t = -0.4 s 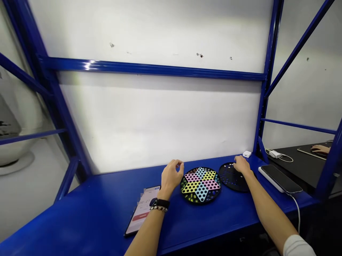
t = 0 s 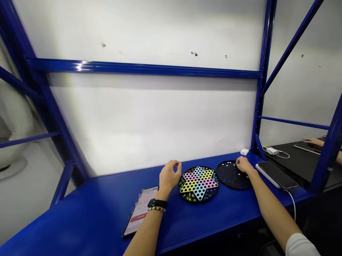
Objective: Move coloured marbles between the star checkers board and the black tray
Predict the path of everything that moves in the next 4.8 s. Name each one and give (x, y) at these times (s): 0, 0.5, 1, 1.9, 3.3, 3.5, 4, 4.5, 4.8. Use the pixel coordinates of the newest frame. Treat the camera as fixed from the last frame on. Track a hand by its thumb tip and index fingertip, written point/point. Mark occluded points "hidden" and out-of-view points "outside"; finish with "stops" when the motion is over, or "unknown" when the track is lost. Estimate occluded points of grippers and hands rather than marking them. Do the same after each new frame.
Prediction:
round black tray with printed game underside: (235, 175) (235, 175) (235, 175) (235, 175) (198, 183) (198, 179) (199, 184) stops
right hand: (239, 166)/(236, 165) (238, 166)/(235, 165) (221, 167)/(217, 168) (179, 185)/(180, 187) (209, 154)/(211, 162) (207, 157)/(207, 163) (208, 164)/(209, 165) (200, 176)/(200, 166) (200, 176)/(201, 166)

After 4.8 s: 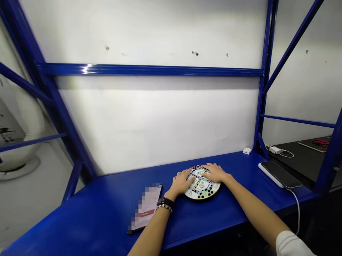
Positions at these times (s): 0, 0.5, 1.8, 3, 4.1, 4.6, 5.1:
round black tray with printed game underside: (201, 183) (202, 182) (225, 150) (234, 165) stops
right hand: (202, 174)/(203, 165) (204, 171)/(207, 165) (238, 141)/(238, 147) (214, 172)/(216, 172) (220, 162)/(220, 169) (222, 164)/(225, 165) (210, 173)/(218, 181)

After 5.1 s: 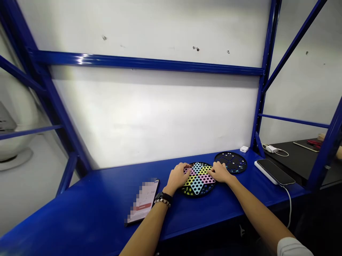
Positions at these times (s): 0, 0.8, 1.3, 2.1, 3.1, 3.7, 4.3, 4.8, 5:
right hand: (207, 169)/(214, 177) (226, 151)/(226, 159) (200, 177)/(206, 178) (219, 166)/(217, 169) (212, 169)/(214, 172) (225, 158)/(227, 163) (211, 171)/(214, 175) stops

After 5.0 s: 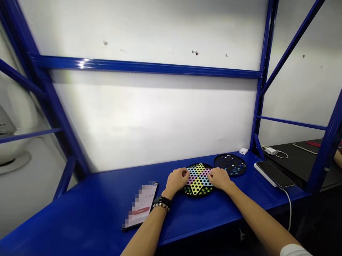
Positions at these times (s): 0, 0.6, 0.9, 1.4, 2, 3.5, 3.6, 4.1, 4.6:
right hand: (210, 173)/(213, 179) (221, 158)/(222, 167) (221, 162)/(223, 164) (208, 188)/(208, 169) (214, 170)/(215, 172) (210, 170)/(211, 176) (210, 169)/(210, 175) (209, 168)/(210, 172) (223, 160)/(224, 164)

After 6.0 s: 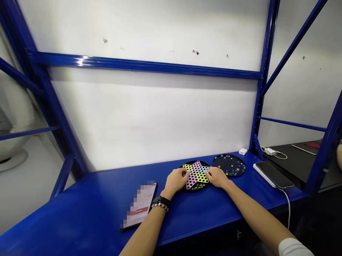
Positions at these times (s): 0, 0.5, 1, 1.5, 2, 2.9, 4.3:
yellow marble: hidden (215, 180) (212, 182) (214, 168) hidden hidden hidden
left hand: (189, 171)/(186, 178) (188, 171)/(186, 178) (189, 171)/(186, 178) (189, 172)/(187, 178) (189, 172)/(186, 178) (189, 172)/(186, 179) (188, 173)/(186, 169)
right hand: (206, 171)/(209, 178) (226, 150)/(224, 160) (210, 186)/(215, 182) (213, 170)/(214, 173) (209, 173)/(209, 174) (211, 167)/(212, 168) (206, 177)/(204, 176)

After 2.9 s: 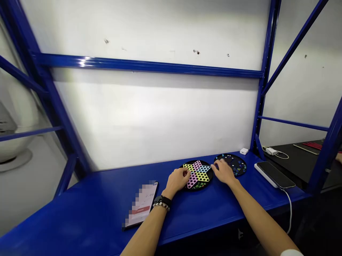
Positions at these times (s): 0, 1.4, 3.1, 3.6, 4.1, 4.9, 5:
left hand: (190, 171)/(187, 178) (189, 172)/(187, 168) unknown
right hand: (212, 167)/(213, 168) (207, 177)/(205, 176) (203, 177)/(207, 173) stops

